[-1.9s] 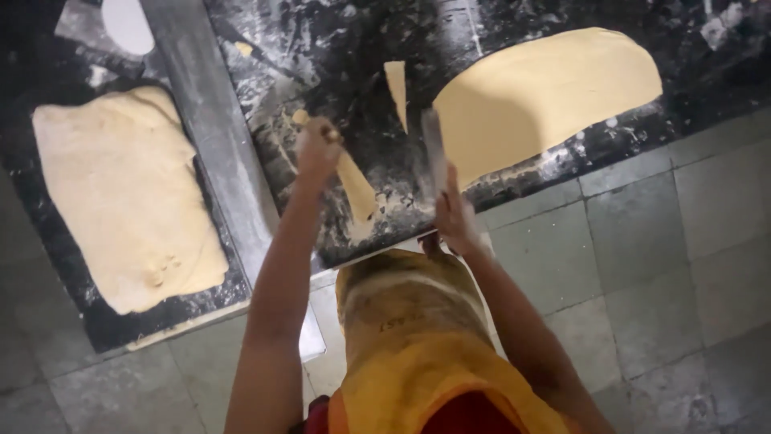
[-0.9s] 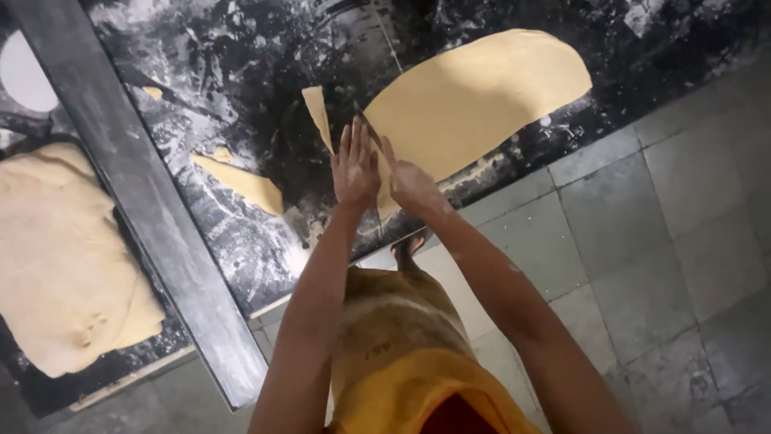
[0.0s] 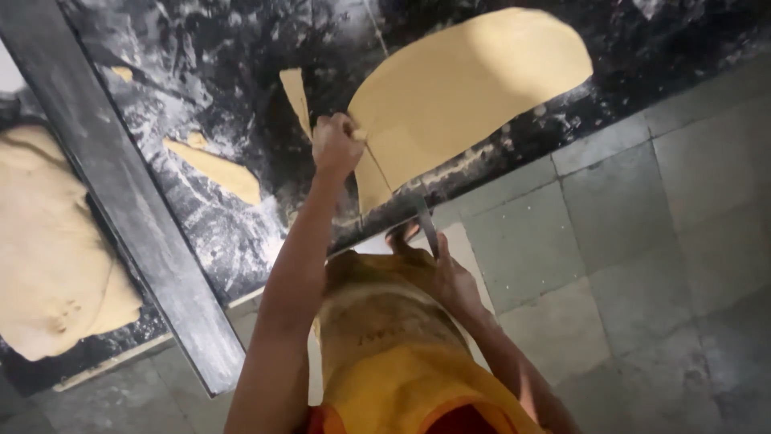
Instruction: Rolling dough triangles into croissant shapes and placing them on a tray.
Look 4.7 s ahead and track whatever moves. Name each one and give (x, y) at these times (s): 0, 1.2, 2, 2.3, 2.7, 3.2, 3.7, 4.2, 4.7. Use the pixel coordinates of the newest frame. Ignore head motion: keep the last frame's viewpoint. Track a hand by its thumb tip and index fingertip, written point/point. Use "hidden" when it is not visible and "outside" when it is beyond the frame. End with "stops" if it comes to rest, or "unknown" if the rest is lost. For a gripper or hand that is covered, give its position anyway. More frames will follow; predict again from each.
knife: (429, 229) (382, 101) (428, 203) (414, 136) (403, 123) (420, 154) (455, 211) (410, 130) (435, 178)
dough triangle: (370, 178) (328, 58) stops
dough triangle: hidden hidden (358, 89) (327, 13) stops
left hand: (356, 135)/(346, 125) (358, 109)/(369, 84) (335, 67)/(334, 57) (364, 86)/(365, 75) (384, 129)/(387, 110) (379, 121)/(381, 105) (380, 120)/(365, 99) (379, 118)/(376, 108) (369, 127)/(364, 118)
right hand: (435, 270)/(447, 233) (394, 145)/(393, 98) (437, 244)/(447, 208) (433, 177)/(431, 132) (425, 159)/(412, 114) (439, 190)/(431, 148) (470, 251)/(471, 212) (428, 175)/(428, 127) (456, 215)/(451, 174)

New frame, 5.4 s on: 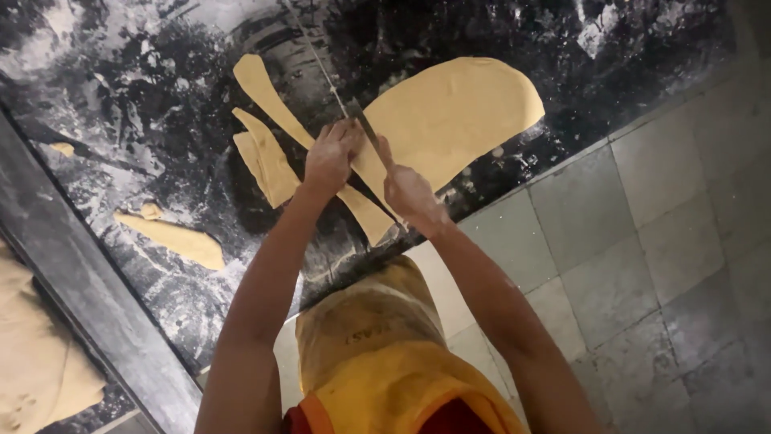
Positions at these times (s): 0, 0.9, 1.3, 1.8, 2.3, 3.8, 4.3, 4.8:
knife: (373, 140) (378, 162) (380, 188) (403, 188) (380, 138) (425, 179) (391, 122) (395, 136)
dough triangle: hidden (367, 165) (354, 162) (318, 109) (292, 94) stops
left hand: (350, 153)/(360, 133) (356, 141)/(344, 127) (329, 128)/(325, 121) (298, 74)/(300, 58) (368, 143)/(367, 131) (368, 133)/(366, 107) (366, 126)/(374, 105) (358, 116)/(372, 103)
right hand: (391, 180)/(388, 133) (391, 210)/(397, 167) (392, 228)/(396, 188) (415, 228)/(422, 191) (404, 174)/(392, 130) (435, 218)/(443, 181) (405, 165)/(405, 116) (408, 183)/(410, 133)

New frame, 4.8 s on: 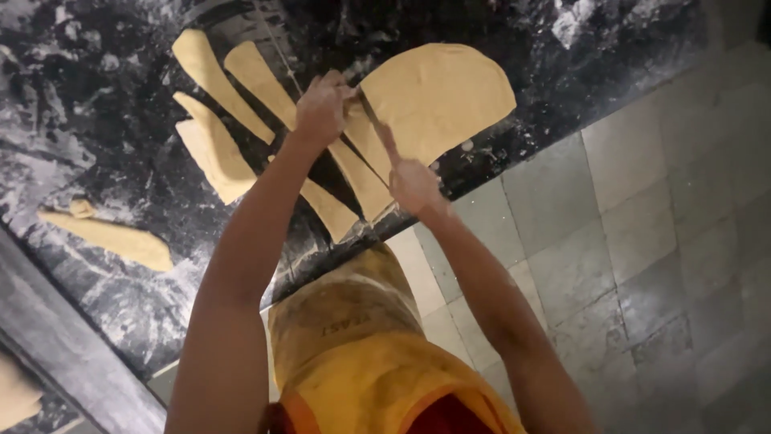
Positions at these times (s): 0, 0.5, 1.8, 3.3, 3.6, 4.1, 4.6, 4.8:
knife: (378, 128) (394, 176) (350, 85) (417, 156) (393, 116) (390, 105) (398, 100) (395, 88)
dough triangle: (366, 139) (370, 144) (251, 34) stops
left hand: (340, 106)/(355, 93) (345, 95)/(348, 86) (327, 87)/(331, 79) (349, 146)/(352, 135) (345, 124)/(344, 109) (330, 102)/(326, 80) (358, 93)/(358, 65) (361, 98)/(370, 67)
right hand: (392, 176)/(394, 125) (398, 213)/(407, 174) (382, 133)/(363, 83) (422, 197)/(434, 161) (407, 164)/(412, 116) (403, 155)/(413, 104) (409, 148)/(417, 99) (407, 133)/(410, 84)

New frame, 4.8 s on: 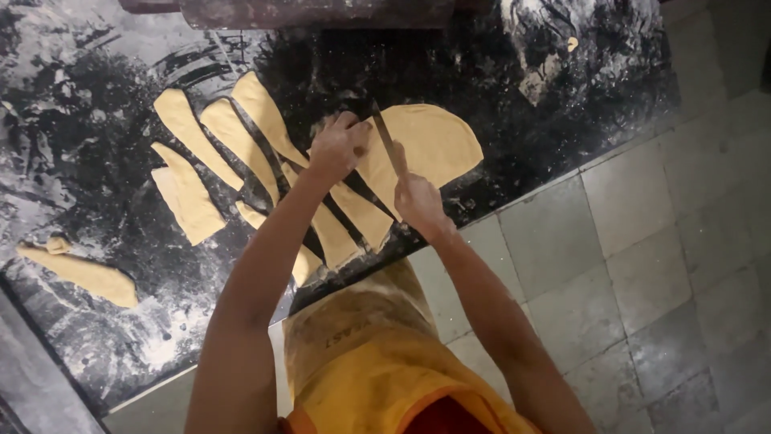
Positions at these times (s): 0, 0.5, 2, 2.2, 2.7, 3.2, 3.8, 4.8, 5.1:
knife: (389, 145) (379, 144) (390, 196) (391, 201) (411, 177) (396, 156) (390, 151) (395, 188) (391, 199)
dough triangle: hidden hidden (369, 180) (361, 172) (287, 103) stops
dough triangle: hidden hidden hidden hidden hidden hidden hidden (382, 173) (357, 142)
left hand: (359, 152)/(368, 125) (354, 147)/(362, 135) (361, 158)/(339, 118) (339, 144)/(331, 130) (357, 153)/(364, 133) (362, 157)/(375, 141) (367, 148)/(375, 134) (373, 151)/(365, 125) (350, 96)/(346, 87)
right hand: (401, 184)/(403, 141) (397, 183)/(391, 137) (404, 235)/(406, 198) (405, 242)/(408, 205) (415, 216)/(428, 181) (400, 194)/(410, 147) (399, 191)/(403, 144) (395, 228)/(412, 190) (395, 250)/(408, 206)

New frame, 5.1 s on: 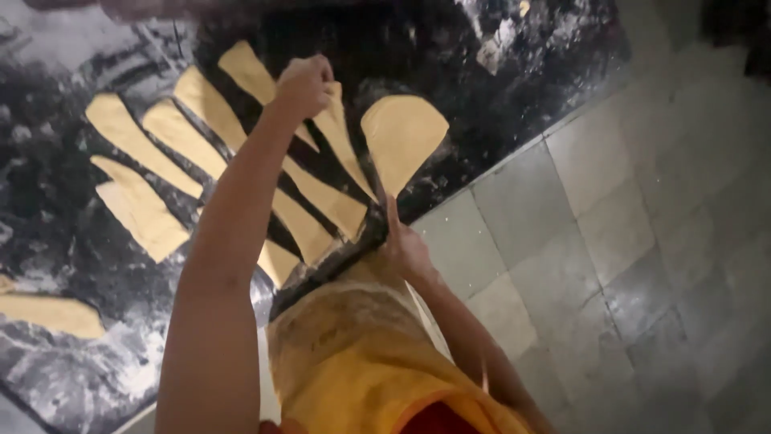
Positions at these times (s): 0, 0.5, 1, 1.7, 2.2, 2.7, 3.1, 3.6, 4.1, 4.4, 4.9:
knife: (379, 190) (377, 145) (374, 147) (411, 182) (428, 162) (430, 149) (427, 153) (424, 164) (422, 182) (430, 179) (381, 163)
dough triangle: (339, 135) (281, 82) stops
dough triangle: hidden hidden hidden (384, 195) (363, 168) stops
dough triangle: hidden hidden hidden hidden hidden hidden hidden (397, 169) (387, 175) (371, 163) (357, 154)
left hand: (326, 88)/(322, 79) (349, 138)/(351, 125) (350, 146)/(356, 133) (351, 147)/(349, 133) (386, 144)/(395, 131) (384, 141)/(395, 132) (384, 140)/(392, 132) (390, 134)/(394, 129) (380, 146)/(371, 123) (359, 129)/(358, 117) (355, 123)/(357, 110)
right hand: (388, 242)/(397, 196) (395, 186)/(391, 145) (395, 188)/(386, 147) (424, 217)/(423, 185) (427, 203)/(430, 162) (423, 193)/(429, 150) (419, 194)/(427, 148) (417, 212)/(427, 168) (413, 220)/(425, 183) (414, 211)/(430, 173) (374, 204)/(389, 163)

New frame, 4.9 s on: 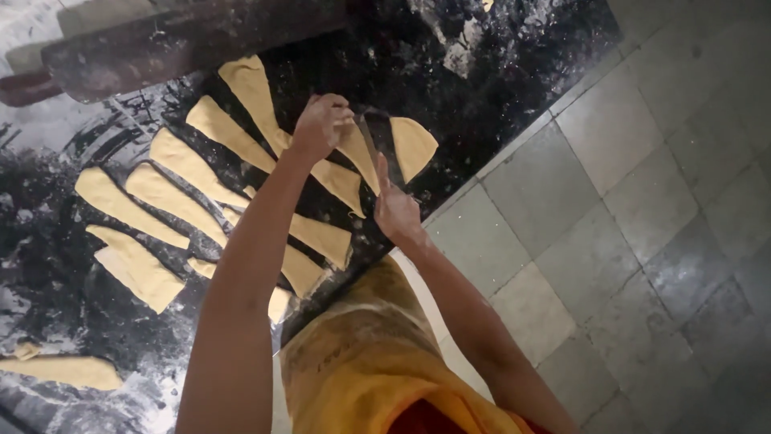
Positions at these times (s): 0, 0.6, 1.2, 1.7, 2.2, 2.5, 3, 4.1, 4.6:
knife: (372, 152) (406, 148) (532, 15) outside outside outside outside (475, 123) (474, 156)
rolled dough sheet: (412, 147) (412, 147) (412, 147) (445, 72) outside stops
dough triangle: (358, 152) (362, 135) (349, 79) (416, 152) (416, 157) (438, 142) (467, 105) (426, 81) (433, 82)
left hand: (351, 122)/(351, 109) (351, 107)/(340, 110) (356, 77)/(345, 59) (412, 163)/(402, 160) (411, 168)/(402, 167) (440, 152)/(428, 144) (456, 154)/(444, 156) (433, 131)/(428, 125) (439, 135)/(437, 128)
right hand: (380, 198)/(387, 155) (409, 178)/(411, 137) (512, 61)/(516, 50) (443, 58)/(456, 31) (468, 55)/(465, 47) (434, 113)/(417, 130) (482, 18)/(469, 21) (496, 154)/(497, 144) (485, 192)/(487, 171)

